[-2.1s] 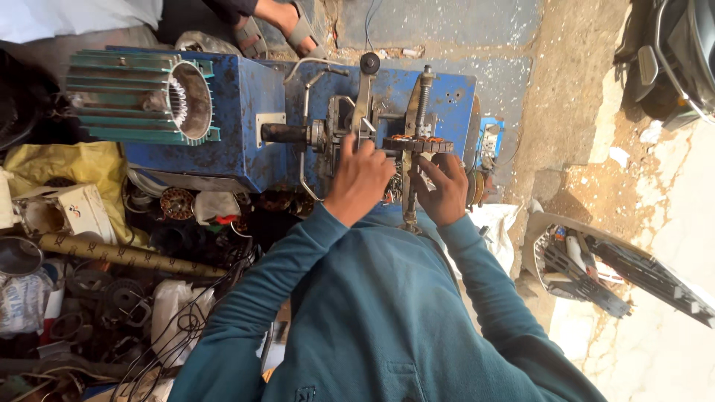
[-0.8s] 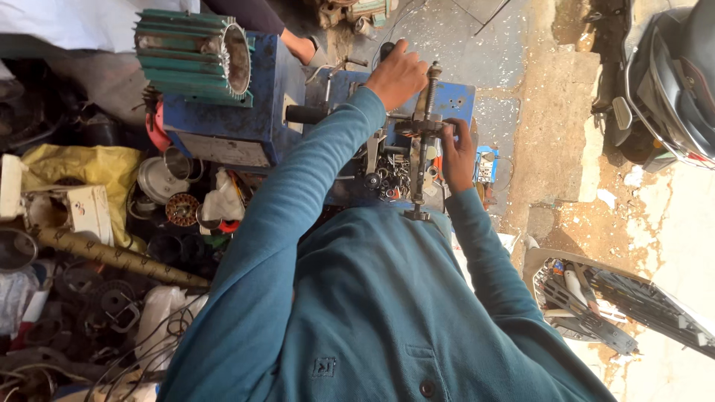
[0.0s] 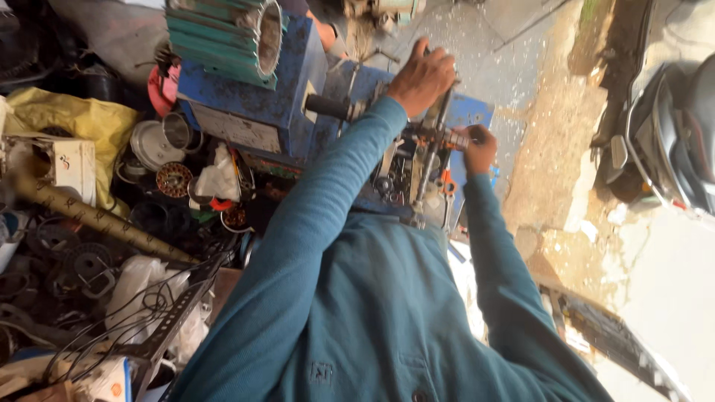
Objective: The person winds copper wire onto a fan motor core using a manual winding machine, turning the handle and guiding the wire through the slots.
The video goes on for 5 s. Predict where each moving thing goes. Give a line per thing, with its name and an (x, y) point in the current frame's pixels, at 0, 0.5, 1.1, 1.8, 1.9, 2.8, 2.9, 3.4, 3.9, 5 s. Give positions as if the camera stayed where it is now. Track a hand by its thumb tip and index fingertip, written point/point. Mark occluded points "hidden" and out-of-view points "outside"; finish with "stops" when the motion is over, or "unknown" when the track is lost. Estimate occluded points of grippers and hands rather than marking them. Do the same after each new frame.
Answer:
copper-wound fan motor core: (440, 136) (430, 135) (429, 133) (427, 132) (426, 133) (425, 140) (425, 140) (425, 137) (430, 141) (433, 136)
metal guide bar with two black knobs: (390, 151) (394, 154) (392, 157) (393, 150) (394, 152) (396, 127) stops
bent metal winding flyer arm: (352, 84) (352, 84) (352, 84) (352, 84) (352, 84) (352, 84) (352, 84) (352, 84) (351, 118) (351, 112)
left hand: (443, 78)/(441, 81) (448, 76)/(448, 77) (458, 74)/(456, 74) (463, 78)/(459, 73) (462, 82)/(457, 77) (148, 76)/(157, 59) (146, 75)/(161, 62) (162, 139)/(136, 139) (346, 163)/(352, 171) (328, 192)/(326, 179)
right hand: (450, 139)/(467, 127) (439, 136)/(432, 130) (436, 136)/(425, 128) (425, 131)/(421, 126) (426, 132)/(422, 127) (487, 111)/(457, 108) (479, 105)/(457, 107) (442, 114)/(436, 116) (425, 117)/(436, 107) (429, 114)/(438, 105)

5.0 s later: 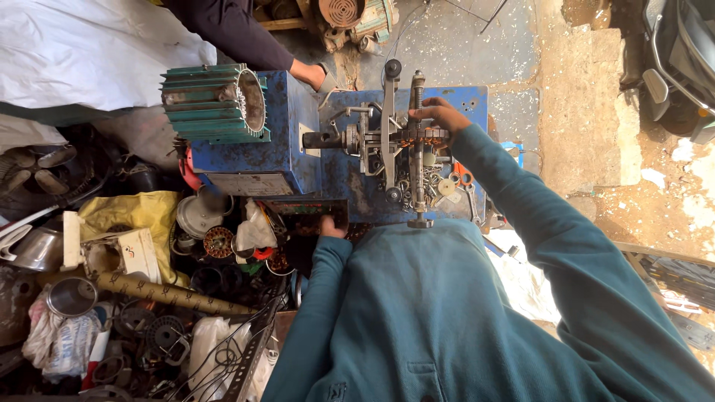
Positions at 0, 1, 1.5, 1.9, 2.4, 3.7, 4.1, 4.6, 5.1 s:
bent metal winding flyer arm: (338, 134) (341, 135) (336, 129) (335, 136) (324, 136) (325, 137) (325, 134) (326, 131) (326, 127)
left hand: (344, 213)/(339, 202) (197, 144)/(198, 132) (201, 151)/(200, 140) (206, 153)/(206, 143) (201, 147)/(207, 144) (203, 146)/(207, 144) (202, 146)/(204, 139) (194, 143)/(196, 143) (190, 143)/(197, 142)

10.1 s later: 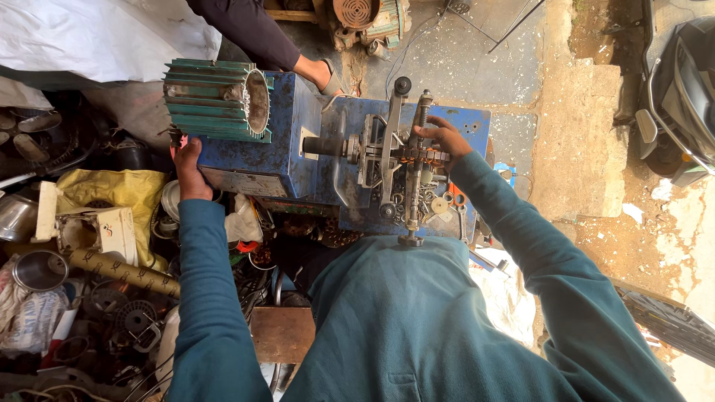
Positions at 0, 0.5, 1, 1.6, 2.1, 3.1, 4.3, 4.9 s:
left hand: (194, 142)/(202, 136) (194, 142)/(199, 134) (194, 143)/(202, 137) (196, 144)/(202, 136) (195, 146)/(193, 133) (197, 143)/(204, 136) (198, 146)/(190, 128) (198, 144)/(201, 136)

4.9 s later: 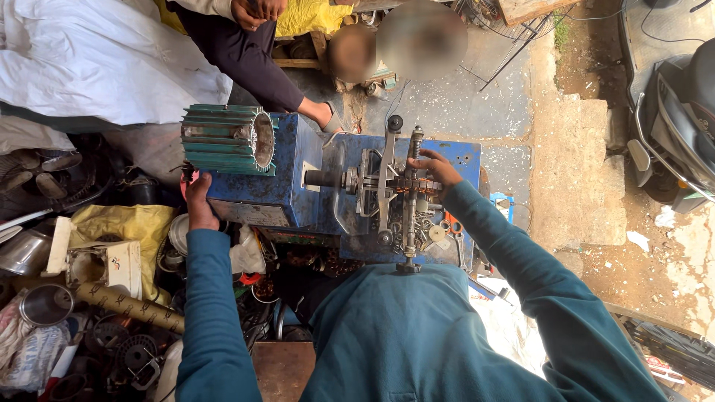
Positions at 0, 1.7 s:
left hand: (206, 177)/(210, 169) (345, 200)/(346, 191)
right hand: (412, 163)/(415, 149) (403, 196)/(439, 167)

